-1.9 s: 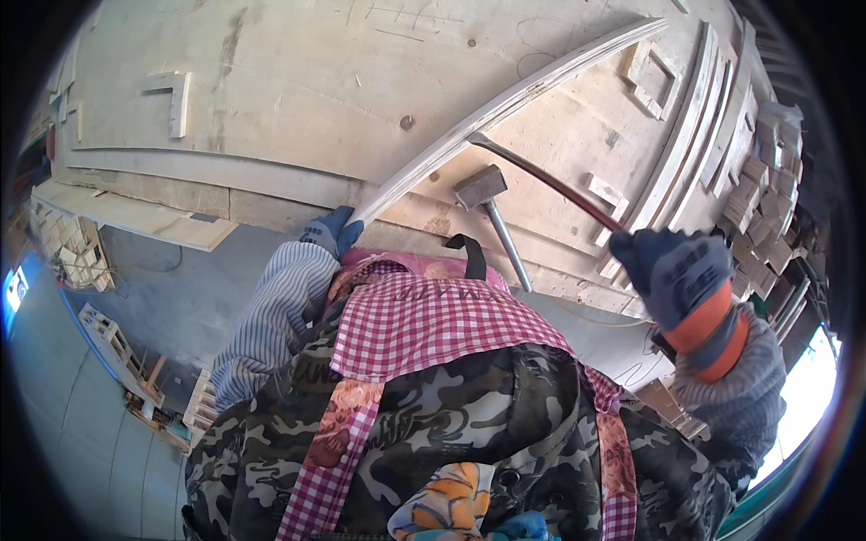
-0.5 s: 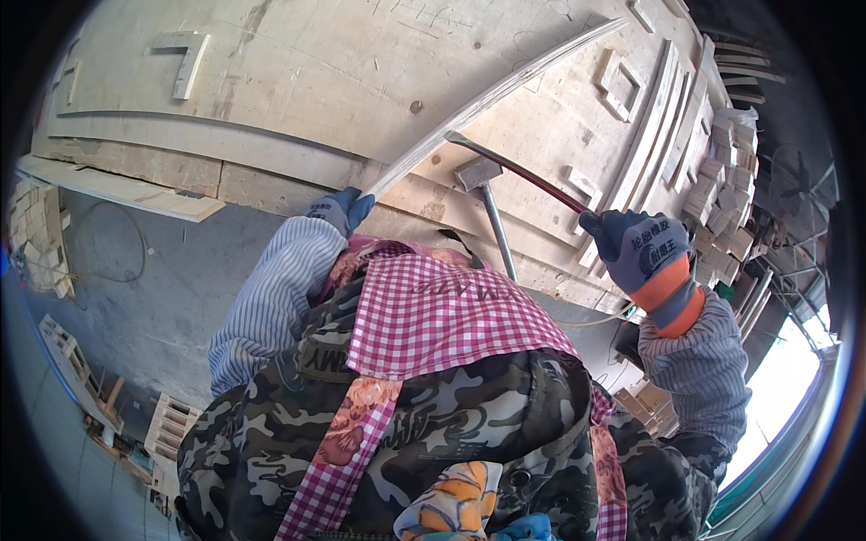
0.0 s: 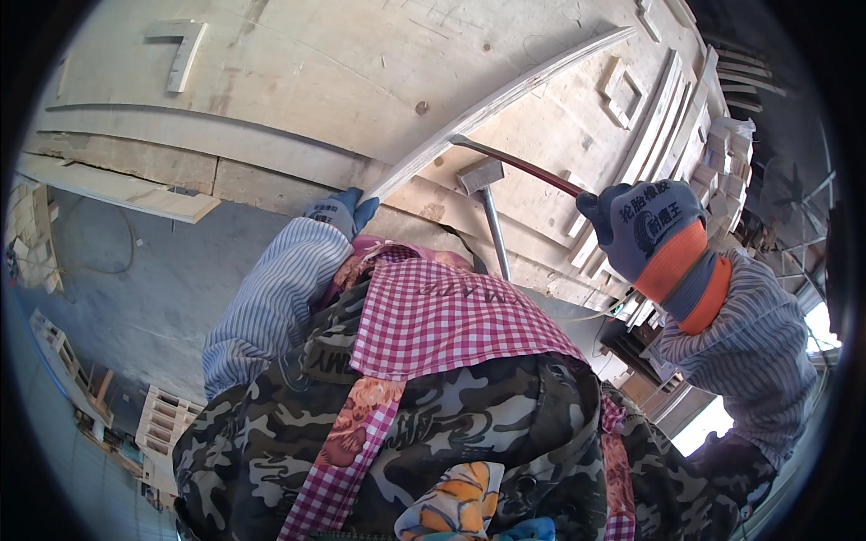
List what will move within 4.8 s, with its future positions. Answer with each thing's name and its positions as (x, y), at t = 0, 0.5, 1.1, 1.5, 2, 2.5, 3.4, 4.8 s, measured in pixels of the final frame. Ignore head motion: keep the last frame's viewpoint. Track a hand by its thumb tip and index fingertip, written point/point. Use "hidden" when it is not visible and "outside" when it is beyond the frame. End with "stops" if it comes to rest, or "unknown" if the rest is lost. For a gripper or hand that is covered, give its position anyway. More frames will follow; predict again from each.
red metal pry bar: (539, 172) (538, 174) (530, 204) (545, 167) (540, 197) (522, 217) (533, 150) (498, 163)
long layered wooden strip: (483, 110) (486, 117) (488, 110) (491, 111) (486, 115) (469, 116) (454, 101) (443, 106)
left hand: (373, 202)/(358, 200) (376, 212)/(359, 210) (381, 202)/(363, 200) (383, 203)/(363, 199) (374, 213)/(357, 207) (370, 223)/(353, 217) (370, 208)/(357, 208) (373, 173)/(367, 188)
right hand: (584, 204)/(625, 226) (599, 206)/(629, 229) (572, 254)/(590, 271) (591, 191)/(618, 201) (589, 237)/(609, 257) (568, 270)/(580, 282) (582, 149)/(584, 149) (544, 181)/(547, 172)

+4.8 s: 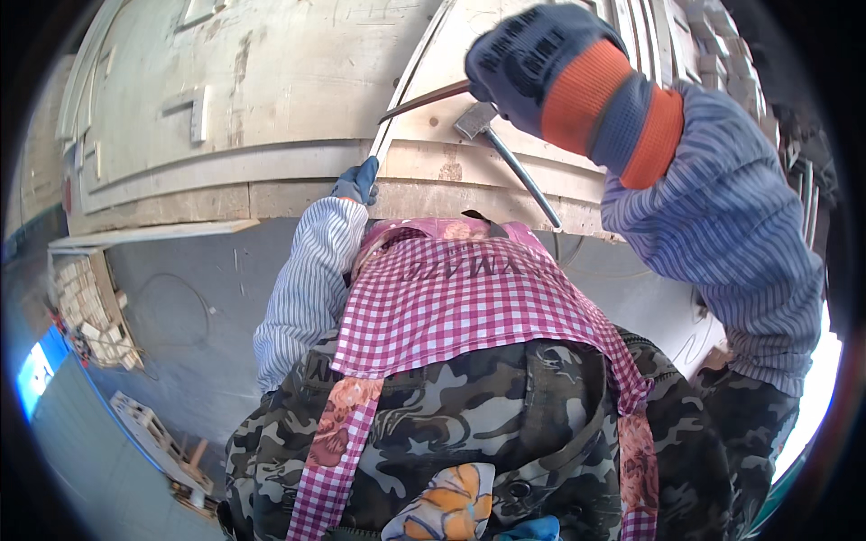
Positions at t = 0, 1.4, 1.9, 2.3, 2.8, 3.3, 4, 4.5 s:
red metal pry bar: (440, 93) (463, 122) (468, 152) (427, 114) (433, 138) (440, 163) (453, 172) (449, 78)
long layered wooden strip: (413, 65) (420, 58) (417, 68) (419, 53) (464, 5) (450, 3) outside (405, 34)
left hand: (371, 152)/(375, 169) (375, 174)/(369, 185) (364, 185)/(358, 187) (357, 165)/(332, 158) (452, 45)/(428, 29) (423, 48)/(410, 39) (410, 47)/(393, 35) (331, 126)/(321, 111)
right hand: (501, 91)/(500, 80) (532, 112)/(538, 105) (540, 156)/(548, 150) (474, 98)/(491, 88) (459, 193)/(460, 168) (510, 199)/(524, 191) (520, 201)/(534, 196) (500, 63)/(517, 54)

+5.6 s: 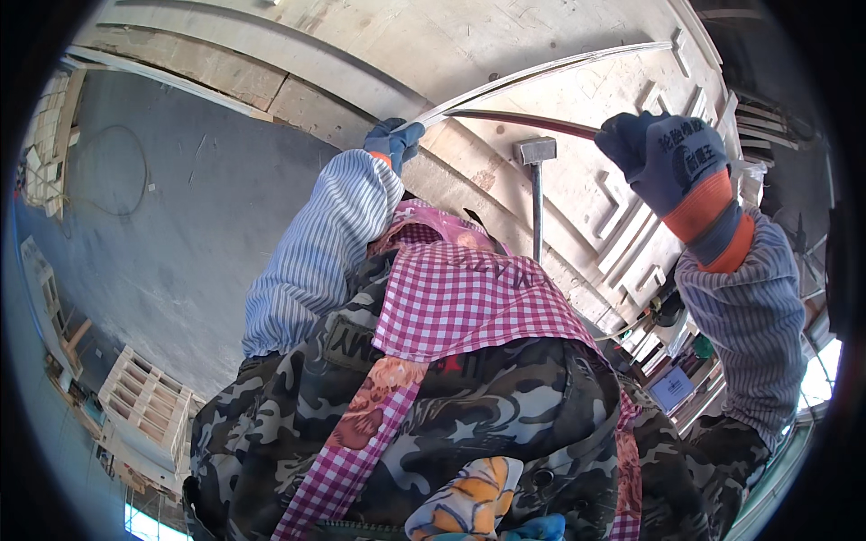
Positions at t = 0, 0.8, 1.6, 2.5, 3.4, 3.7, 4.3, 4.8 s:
red metal pry bar: (537, 122) (527, 139) (507, 115) (515, 168) (521, 116) (520, 157) (517, 90) (565, 23)
long layered wooden strip: (528, 73) (526, 76) (527, 76) (543, 84) (551, 84) (551, 89) (519, 94) (579, 38)
left hand: (420, 128)/(413, 124) (422, 126)/(416, 128) (428, 131)/(407, 122) (416, 116)/(407, 123) (420, 124)/(406, 124) (411, 125)/(399, 131) (409, 124)/(398, 122) (421, 22)/(406, 15)
right hand: (606, 139)/(624, 138) (595, 166)/(605, 163) (573, 118)/(594, 117) (574, 224)/(574, 207) (627, 138)/(597, 115) (605, 212)/(585, 182) (583, 83)/(562, 61) (624, 56)/(624, 49)

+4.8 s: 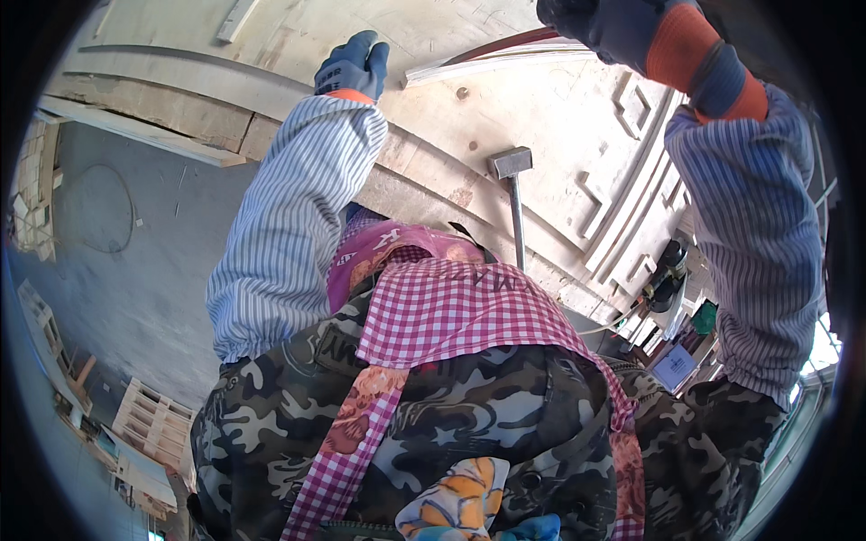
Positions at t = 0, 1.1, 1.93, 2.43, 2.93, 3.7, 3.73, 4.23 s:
red metal pry bar: (511, 41) (457, 2) (496, 2) (503, 7) (491, 9) (480, 17) stops
long layered wooden strip: (528, 54) (656, 109) stops
small sledgehammer with metal handle: (516, 199) (498, 192) (766, 119) (773, 120) (727, 98) hidden hidden hidden
left hand: (382, 46)/(369, 39) (482, 24)/(477, 30) (492, 31)/(483, 33) (495, 31)/(485, 34) (491, 36)/(483, 37) (493, 38)/(490, 41) (491, 39)/(488, 42) (484, 50)/(482, 51)
right hand: (574, 67)/(575, 58) (496, 221)/(502, 220) (709, 163)/(728, 114) (744, 157)/(745, 110) (712, 140)/(707, 96) (790, 202)/(787, 160) (768, 196)/(761, 147) (798, 222)/(803, 155)

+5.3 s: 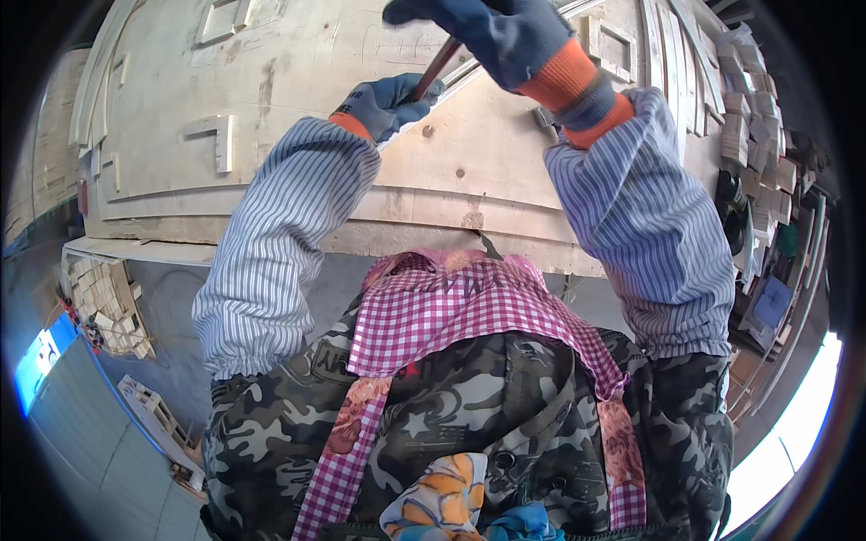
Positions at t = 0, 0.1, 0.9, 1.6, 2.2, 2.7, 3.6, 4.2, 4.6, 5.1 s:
red metal pry bar: (432, 73) (427, 89) (487, 100) (541, 114) (537, 78) (524, 79) (452, 199) (360, 202) (430, 173) (476, 147)
long layered wooden strip: (471, 68) (471, 68) outside (599, 2) outside outside (576, 21) (579, 11) (564, 25) (575, 36)
left hand: (415, 111)/(424, 92) (398, 109)/(412, 91) (468, 46)/(462, 35) (481, 65)/(473, 51) (492, 76)/(483, 63) (487, 69)/(484, 62) (488, 194)/(477, 194) (283, 260)/(304, 251) (381, 247)/(406, 256) (418, 221)/(408, 219)
right hand: (441, 8)/outside outside/(406, 38) (405, 59)/outside (508, 162)/(508, 137) (602, 12)/(594, 37) (562, 33)/(538, 34) (470, 126)/(470, 72) (462, 124)/(442, 70) (460, 117)/(439, 72) (457, 100)/(435, 79)

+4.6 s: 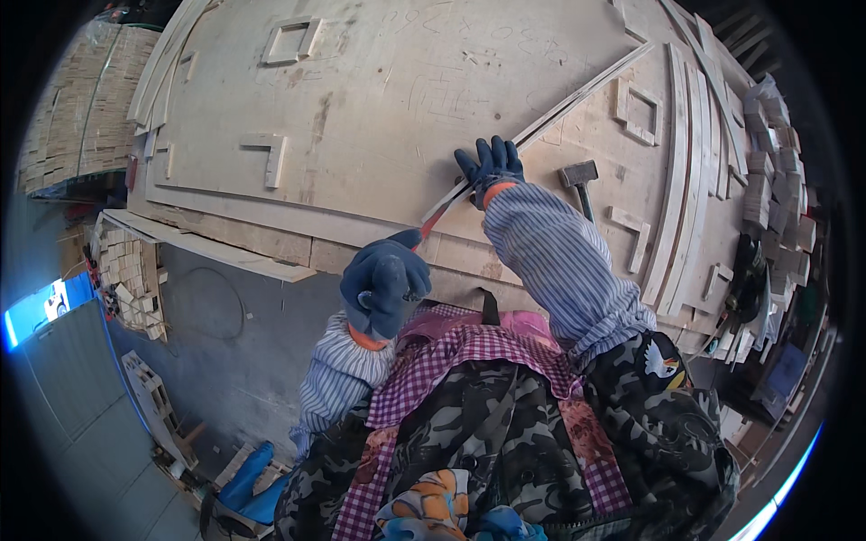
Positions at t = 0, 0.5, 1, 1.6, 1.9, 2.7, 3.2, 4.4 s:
red metal pry bar: (426, 227) (454, 210) (387, 261) (427, 255) (382, 281) (350, 277) (355, 263) (392, 201)
long layered wooden strip: (548, 118) (546, 126) (533, 131) (528, 136) (523, 139) (519, 140) (520, 140) (524, 153)
left hand: (384, 269)/(403, 285) (406, 249)/(404, 253) (311, 306)/(327, 304) (418, 327)/(422, 328) (328, 332)/(335, 332) (247, 327)/(288, 343) (247, 295)/(291, 310) (411, 136)/(407, 174)
right hand: (476, 194)/(461, 153) (472, 179)/(457, 159) (479, 191)/(461, 157) (469, 191)/(462, 158) (479, 197)/(463, 157) (480, 196)/(465, 157) (482, 183)/(465, 158) (580, 237)/(595, 235)

